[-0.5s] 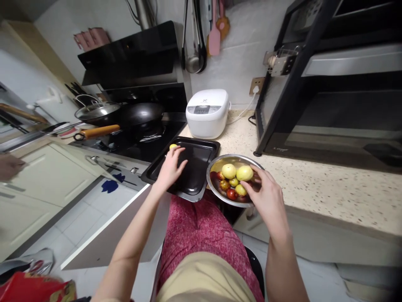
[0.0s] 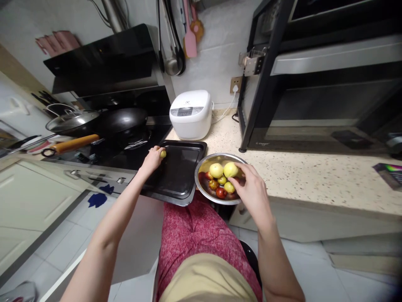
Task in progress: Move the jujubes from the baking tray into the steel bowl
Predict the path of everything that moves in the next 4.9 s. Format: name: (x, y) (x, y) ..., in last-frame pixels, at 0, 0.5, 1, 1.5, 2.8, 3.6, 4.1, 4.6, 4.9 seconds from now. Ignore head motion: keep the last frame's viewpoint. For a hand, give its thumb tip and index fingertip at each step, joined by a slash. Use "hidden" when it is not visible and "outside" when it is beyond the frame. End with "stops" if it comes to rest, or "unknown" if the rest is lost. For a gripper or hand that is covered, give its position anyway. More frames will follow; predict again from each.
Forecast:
steel bowl: (222, 178) (222, 178) (222, 178) (222, 178) (222, 178) (228, 177) (216, 158) (196, 155) (191, 155)
large pale yellow jujube: (231, 169) (231, 170) (231, 170) (231, 170) (231, 170) (229, 169) (213, 151) (185, 154) (179, 159)
large pale yellow jujube: (216, 170) (216, 170) (216, 170) (216, 170) (216, 170) (216, 170) (202, 155) (177, 157) (172, 165)
large yellow jujube: (162, 154) (164, 154) (212, 179) (223, 182) (221, 182) (225, 180) (213, 163) (180, 166) (166, 179)
left hand: (161, 159)/(166, 152) (168, 159)/(166, 152) (220, 189)/(214, 175) (227, 192)/(224, 178) (201, 198)/(205, 195) (186, 203)/(187, 183) (190, 204)/(179, 172) (180, 197)/(176, 171) (179, 197)/(175, 171)
right hand: (232, 175)/(231, 164) (234, 178)/(235, 167) (237, 185)/(234, 177) (237, 187)/(233, 179) (240, 197)/(235, 193) (240, 185)/(242, 189) (231, 162)/(227, 161) (206, 149)/(204, 152) (198, 146)/(198, 149)

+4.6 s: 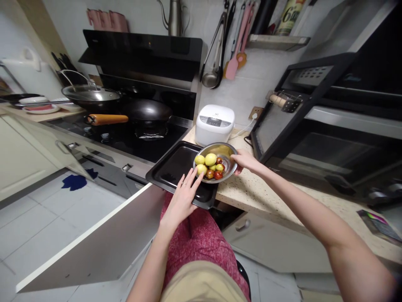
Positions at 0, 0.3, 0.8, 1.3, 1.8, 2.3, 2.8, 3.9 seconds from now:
steel bowl: (216, 163) (212, 162) (213, 158) (220, 155) (236, 162) (246, 193) (241, 191) (246, 191)
large pale yellow jujube: (210, 159) (204, 163) (172, 164) stops
large pale yellow jujube: (200, 160) (194, 167) (178, 156) stops
large yellow jujube: (201, 169) (185, 178) stops
small yellow jujube: hidden hidden hidden (210, 168) (208, 184) (208, 184) (208, 183) (249, 187)
left hand: (197, 199)/(204, 173) (196, 199)/(202, 173) (196, 198)/(203, 173) (196, 200)/(202, 174) (205, 213)/(204, 179) (206, 193)/(211, 185) (208, 187)/(213, 182) (218, 199)/(221, 190)
right hand: (230, 161)/(227, 162) (224, 156)/(222, 158) (224, 147)/(222, 148) (234, 146)/(231, 145) (256, 162)/(251, 162) (264, 200)/(264, 199) (261, 194)/(253, 192) (246, 192)/(244, 185)

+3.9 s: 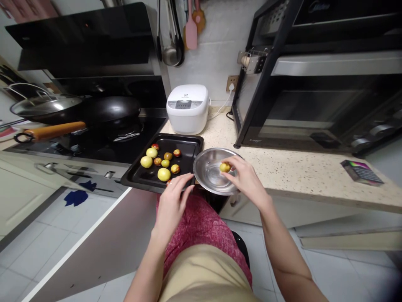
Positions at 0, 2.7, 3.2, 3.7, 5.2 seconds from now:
mottled yellow-brown jujube: (175, 169) (175, 169) (177, 169) (201, 166) (210, 170)
left hand: (191, 187)/(195, 178) (180, 175)/(178, 163) (178, 173)/(179, 166) (204, 171)/(206, 163) (187, 171)/(191, 167)

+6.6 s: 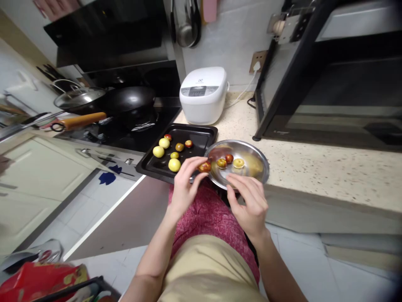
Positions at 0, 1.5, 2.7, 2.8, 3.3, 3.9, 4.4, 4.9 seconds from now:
mottled orange-brown jujube: (205, 167) (241, 171) stops
small green jujube: (175, 155) (175, 155) (175, 155) (175, 155) (181, 156) (219, 178) (228, 170) (223, 172)
left hand: (205, 172)/(208, 161) (229, 192)/(232, 183) (182, 157)/(177, 148) (183, 157)/(177, 150) (183, 160)/(182, 153) (221, 184)/(221, 172) (223, 186)/(224, 174) (220, 188)/(220, 179)
right hand: (229, 186)/(225, 179) (244, 173)/(239, 169) (238, 190)/(235, 189) (238, 191)/(235, 190) (238, 191)/(236, 191) (228, 188)/(225, 179) (226, 175)/(224, 165) (223, 174)/(220, 171)

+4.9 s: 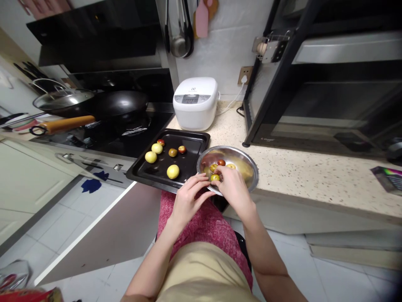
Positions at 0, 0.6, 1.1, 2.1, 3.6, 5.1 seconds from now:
olive-brown jujube: (173, 153) (173, 153) (173, 153) (185, 151) (214, 172) (214, 172)
red and yellow jujube: (182, 149) (182, 149) (182, 149) hidden (184, 149) (229, 172)
left hand: (214, 193)/(213, 185) (214, 194)/(213, 185) (185, 168)/(189, 161) (188, 156)/(190, 149) (184, 152)/(190, 147) (223, 198)/(223, 184)
right hand: (216, 179)/(213, 177) (222, 179)/(217, 176) (235, 183)/(232, 182) (240, 189)/(236, 187) (240, 187)/(237, 187) (228, 174)/(224, 167)

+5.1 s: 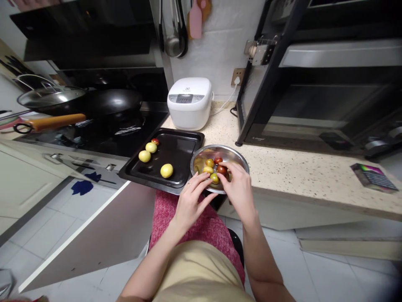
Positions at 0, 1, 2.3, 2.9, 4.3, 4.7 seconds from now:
red-brown jujube: (155, 142) (155, 142) (171, 139) (215, 180) (224, 175) (222, 181)
left hand: (215, 195)/(216, 181) (215, 194)/(216, 183) (173, 144)/(175, 137) (220, 188)/(220, 175) (213, 193)/(217, 185) (213, 193)/(217, 186)
right hand: (221, 172)/(217, 165) (230, 174)/(227, 174) (234, 183)/(231, 183) (224, 191)/(218, 178) (224, 184)/(217, 183) (226, 186)/(218, 183)

